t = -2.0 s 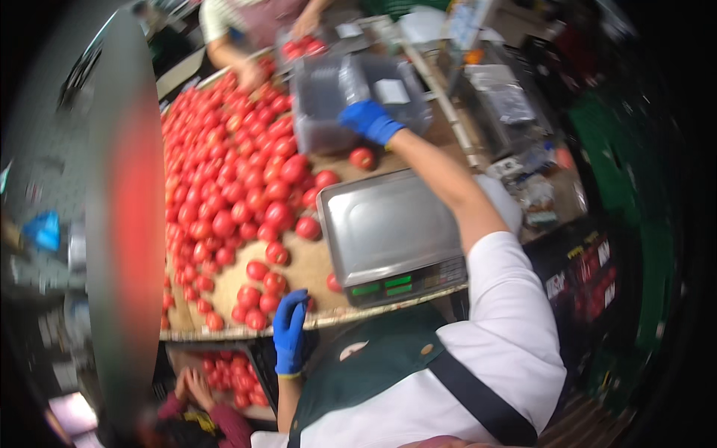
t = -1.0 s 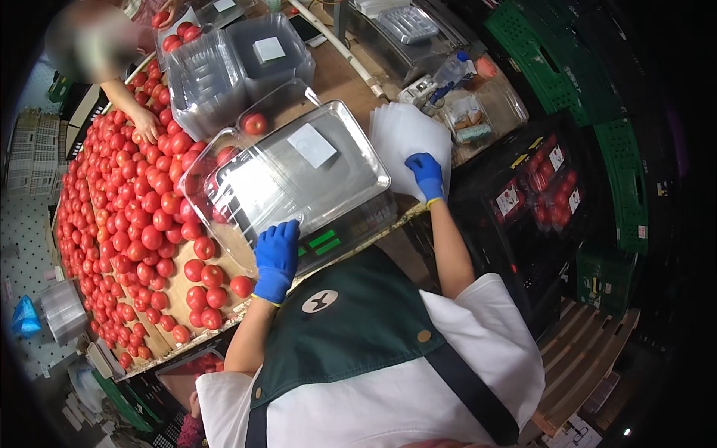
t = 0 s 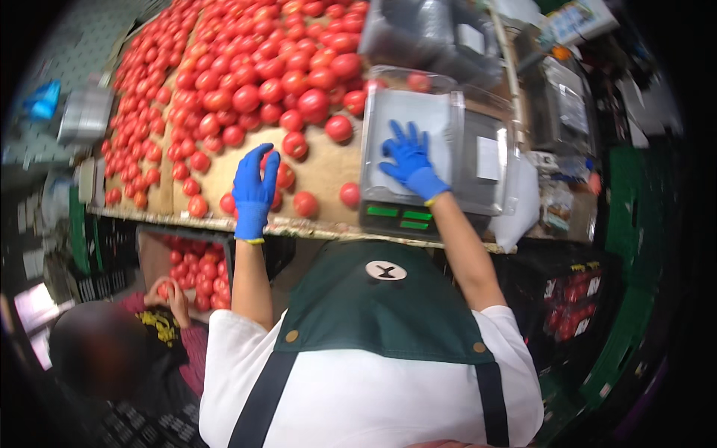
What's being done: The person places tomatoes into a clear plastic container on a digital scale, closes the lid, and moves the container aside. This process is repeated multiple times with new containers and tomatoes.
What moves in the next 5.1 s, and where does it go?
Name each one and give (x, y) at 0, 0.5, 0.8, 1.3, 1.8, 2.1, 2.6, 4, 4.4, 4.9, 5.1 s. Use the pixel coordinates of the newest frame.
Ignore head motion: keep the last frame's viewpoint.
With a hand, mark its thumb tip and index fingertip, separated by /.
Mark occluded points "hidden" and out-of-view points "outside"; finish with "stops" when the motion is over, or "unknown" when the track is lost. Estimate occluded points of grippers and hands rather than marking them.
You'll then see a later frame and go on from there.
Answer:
white foam liner sheet: (412, 140) (412, 113) stops
red tomato: (305, 204) (305, 204) (305, 207) (420, 198) (437, 177) hidden hidden hidden hidden (430, 185) (430, 185)
red tomato: (282, 176) (282, 176) (282, 176) (315, 157) (408, 177) (393, 173) stops
red tomato: hidden hidden hidden hidden hidden hidden hidden (298, 87) (312, 97) (407, 137) (395, 148)
red tomato: hidden hidden hidden hidden hidden hidden hidden (344, 108) (376, 153) (438, 145) (426, 153)
red tomato: hidden (265, 198) (265, 198) (265, 198) (265, 198) (307, 199) (298, 197) stops
left hand: (272, 161)/(264, 151) (262, 209)/(262, 203) (279, 195)/(276, 181) (304, 152)/(325, 140) (414, 190)/(408, 158) (322, 202)/(309, 186) (310, 128)/(291, 116) (314, 115)/(304, 95) (294, 82)/(318, 84) (415, 153)/(410, 122) (386, 154)/(384, 131)
right hand: (386, 166)/(386, 149) (341, 184)/(339, 172) (309, 217)/(299, 202) (434, 196)/(427, 169) (427, 198)/(428, 166) (357, 132)/(354, 103) (320, 77)/(325, 58) (357, 132)/(352, 114) (391, 152)/(373, 136) (427, 157)/(438, 129) (419, 167)/(421, 142)

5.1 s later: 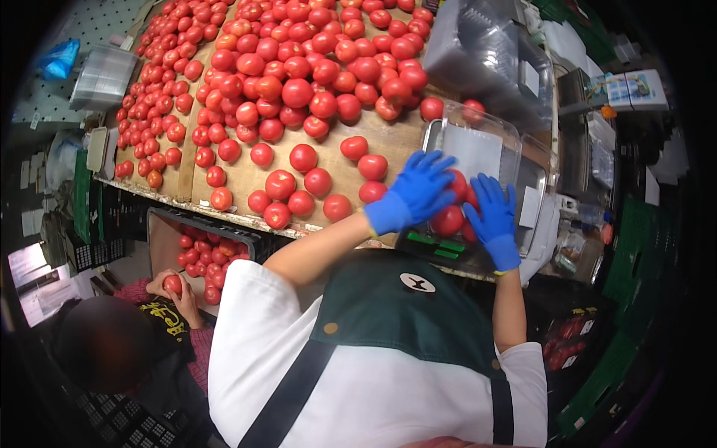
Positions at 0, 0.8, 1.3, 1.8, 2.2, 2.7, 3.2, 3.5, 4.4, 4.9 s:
clear plastic clamshell container: (484, 174) (484, 174) (484, 174) (484, 174) (484, 174) (484, 174) (484, 174) (484, 174) (489, 184) (491, 194)
white foam liner sheet: (470, 157) (470, 157) (470, 157) (470, 157) (470, 157) (470, 157) (470, 157) (470, 157) (466, 171) hidden
red tomato: (473, 230) (473, 230) (473, 230) (473, 230) (473, 230) (473, 230) (473, 230) (473, 230) (470, 212) (520, 186)
red tomato: (447, 221) (447, 221) (447, 221) (447, 221) (447, 221) (447, 221) (447, 221) (447, 221) (444, 210) (517, 219)
red tomato: (453, 186) (453, 186) (453, 186) (453, 186) (453, 186) (453, 186) (453, 186) (453, 186) (440, 170) (498, 179)
red tomato: (475, 198) (475, 198) (475, 198) (475, 198) (475, 198) (475, 198) (475, 198) (475, 198) (471, 182) (487, 210)
red tomato: (372, 167) (396, 208) (489, 232) (495, 163) (493, 165) (493, 165) (493, 165) (493, 165) (488, 159) (470, 198)
red tomato: hidden (332, 140) (352, 141) (473, 153) (465, 154) (465, 154) (465, 154) (465, 154) (454, 142) (478, 161)
red tomato: hidden hidden hidden hidden (413, 113) (413, 113) (400, 90) (484, 130) (477, 123) (451, 166)
left hand: (441, 185)/(443, 161) (338, 147)/(335, 126) (362, 138)/(359, 132) (479, 163)/(477, 135) (376, 140)/(370, 119) (366, 125)/(360, 114) (425, 103)/(410, 80) (482, 141)/(495, 115) (449, 97)/(447, 89) (425, 190)/(424, 199)
right hand: (469, 204)/(476, 179) (400, 175)/(383, 182) (495, 246)/(497, 208) (483, 171)/(498, 147) (498, 210)/(507, 193) (527, 233)/(534, 218) (529, 244)/(535, 231) (528, 235)/(534, 220) (517, 238)/(512, 232) (521, 239)/(522, 233)

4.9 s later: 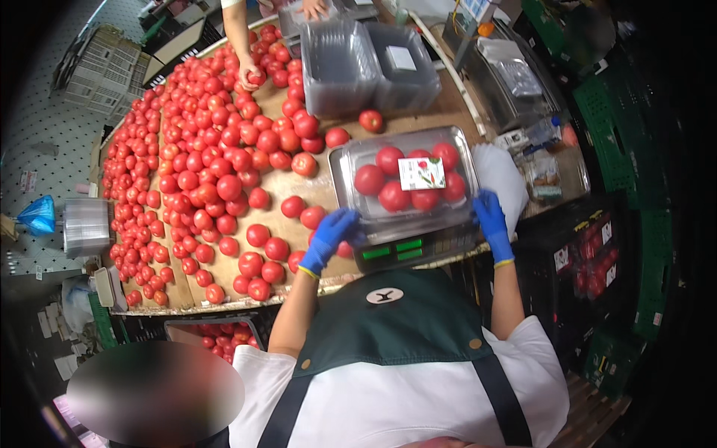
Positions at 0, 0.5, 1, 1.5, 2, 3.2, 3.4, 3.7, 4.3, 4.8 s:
clear plastic clamshell container: (409, 181) (406, 181) (485, 171) (584, 281) (570, 265) (570, 265) (570, 265) (570, 265) (570, 265) hidden
clear plastic clamshell container: (367, 65) (367, 65) (367, 65) (367, 65) (367, 65) (397, 168) (405, 175) (412, 167) stops
white foam liner sheet: (501, 185) (501, 185) (501, 185) (501, 185) (501, 185) (500, 185) (493, 190) (529, 166) (391, 171) (370, 173)
red tomato: (445, 156) (442, 162) (495, 127) hidden hidden hidden hidden hidden hidden hidden
red tomato: (451, 187) (448, 191) (513, 163) hidden hidden hidden hidden hidden hidden hidden
red tomato: (419, 164) (415, 168) (467, 144) hidden hidden hidden hidden hidden hidden hidden
red tomato: (425, 196) (420, 201) (490, 190) hidden hidden hidden hidden hidden hidden hidden
red tomato: (394, 196) (392, 200) (466, 203) hidden hidden hidden hidden hidden hidden hidden
red tomato: (390, 160) (387, 166) (435, 158) hidden hidden hidden hidden hidden hidden hidden
red tomato: (370, 179) (367, 186) (421, 195) hidden hidden hidden hidden hidden hidden hidden
left hand: (352, 212)/(358, 220) (355, 221)/(361, 227) (405, 171)/(409, 149) (448, 214)/(455, 202) (378, 221)/(384, 210) (389, 240)/(392, 232) (390, 238)/(394, 229) (379, 230)/(371, 209) (243, 265)/(236, 260) (270, 265)/(270, 259)
right hand: (474, 200)/(473, 194) (465, 207)/(462, 212) (502, 203)/(525, 194) (585, 308)/(581, 291) (469, 141)/(472, 127) (497, 192)/(499, 186) (486, 197)/(488, 194) (536, 176)/(531, 165) (377, 200)/(374, 169) (296, 212)/(287, 206)

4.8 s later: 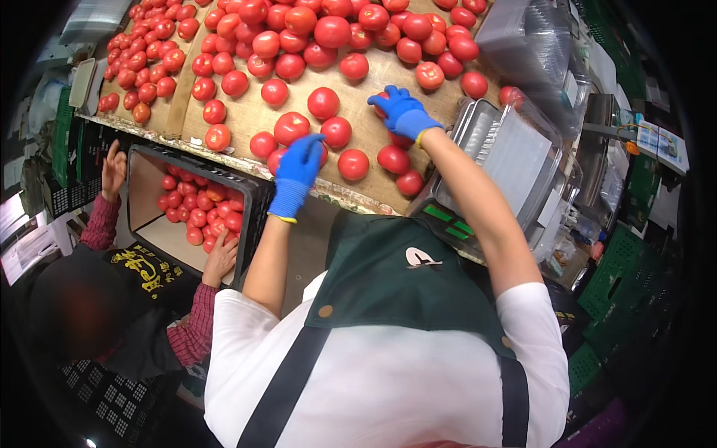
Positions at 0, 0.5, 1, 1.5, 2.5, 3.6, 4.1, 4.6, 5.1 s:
red tomato: (383, 105) (505, 114) (522, 210) (515, 211) (503, 212) stops
red tomato: (401, 137) (406, 130) (489, 174) (478, 198) stops
red tomato: hidden hidden hidden (409, 128) (534, 194) (516, 183) stops
red tomato: (336, 132) (336, 132) (336, 132) (336, 132) (498, 151) (491, 165) stops
red tomato: (324, 103) (324, 103) (324, 103) (324, 103) hidden (403, 217) (510, 241) (535, 216) (536, 154)
red tomato: hidden hidden hidden hidden hidden hidden hidden (457, 48) (512, 139)
left hand: (319, 148)/(320, 139) (418, 135)/(408, 114) (488, 201)/(503, 155) (351, 160)/(352, 144) (498, 175)/(511, 134) (335, 137)/(333, 120) (435, 53)/(429, 30) (462, 64)/(461, 38) (503, 156)/(522, 129)
right hand: (382, 111)/(374, 97) (523, 131)/(506, 95) (510, 214)/(531, 196) (473, 193)/(480, 167) (523, 195)/(543, 181) (402, 232)/(402, 194) (526, 249)/(515, 221) (545, 231)/(536, 204) (520, 161)/(542, 144)

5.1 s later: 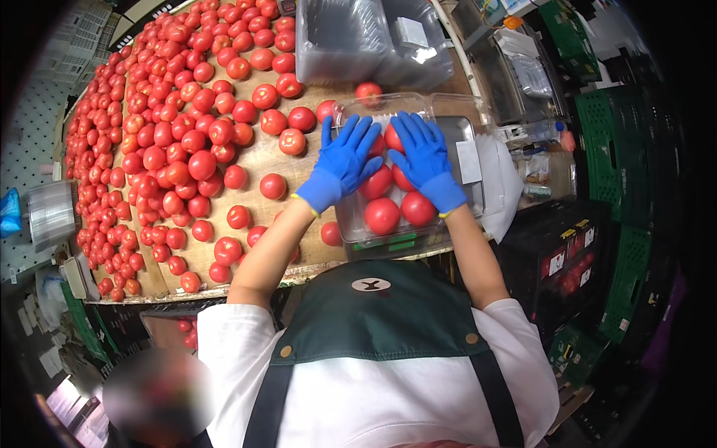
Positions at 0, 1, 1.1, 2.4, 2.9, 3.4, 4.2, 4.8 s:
red tomato: (371, 142) (361, 142) (361, 142) (378, 126) (381, 128) (377, 135) (285, 195) hidden
red tomato: hidden hidden hidden hidden hidden (162, 206) (238, 150) (356, 133)
left hand: (377, 161)/(373, 125) (332, 104)/(322, 88) (357, 104)/(350, 87) (241, 241)/(225, 231) (186, 266)/(184, 272) (168, 204)/(166, 206) (207, 153)/(246, 130) (267, 103)/(255, 84)
right hand: (397, 151)/(402, 119) (457, 203)/(442, 208) (458, 202)/(443, 209) (375, 138)/(366, 110) (383, 141)/(372, 113) (380, 148)/(367, 119) (294, 225)/(280, 206) (446, 253)/(443, 242)

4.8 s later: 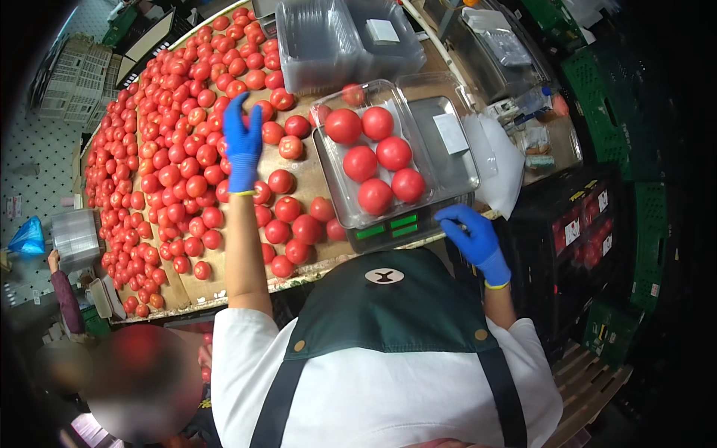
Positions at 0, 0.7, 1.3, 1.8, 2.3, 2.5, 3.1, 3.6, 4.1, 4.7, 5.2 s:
clear plastic clamshell container: (394, 146) (393, 155) (400, 143) (607, 242) (571, 275) (572, 269) stops
clear plastic clamshell container: (347, 39) (347, 39) (347, 39) (347, 39) (347, 39) (347, 39) (343, 39) (337, 39) (393, 143) (401, 143) (401, 143)
white foam liner sheet: (370, 151) hidden hidden (595, 232) hidden hidden hidden hidden hidden hidden hidden
white foam liner sheet: (495, 162) (495, 162) (495, 162) (495, 162) (495, 162) (495, 162) (495, 162) (495, 162) (495, 162) (484, 160) (379, 150)
red tomato: (408, 185) (436, 131) (444, 125) hidden hidden hidden hidden hidden hidden hidden hidden
red tomato: (375, 197) (439, 164) (432, 153) hidden hidden hidden hidden hidden hidden hidden hidden
red tomato: (393, 153) (403, 132) hidden hidden hidden hidden hidden hidden hidden hidden hidden
red tomato: (361, 164) (405, 169) (397, 155) hidden hidden hidden hidden hidden hidden hidden hidden
red tomato: (378, 123) (365, 143) hidden hidden hidden hidden hidden hidden hidden hidden hidden
red tomato: (343, 125) (363, 175) (350, 155) hidden hidden hidden hidden hidden hidden hidden hidden
left hand: (259, 109)/(248, 95) (323, 177)/(331, 182) (325, 177)/(327, 184) (505, 256)/(516, 254) (413, 196)/(417, 195) (385, 198)/(389, 195) (313, 242)/(315, 235) (316, 194)/(316, 182) (391, 222)/(392, 204) (389, 225)/(394, 201) (264, 216)/(259, 204)
right hand: (445, 226)/(440, 216) (470, 152)/(465, 133) (457, 164)/(449, 161) (591, 262)/(592, 241) (576, 286)/(581, 281) (591, 253)/(602, 249) (343, 67)/(343, 58) (338, 60)/(328, 55) (426, 192)/(420, 188) (501, 160)/(499, 157) (361, 175)/(354, 147)

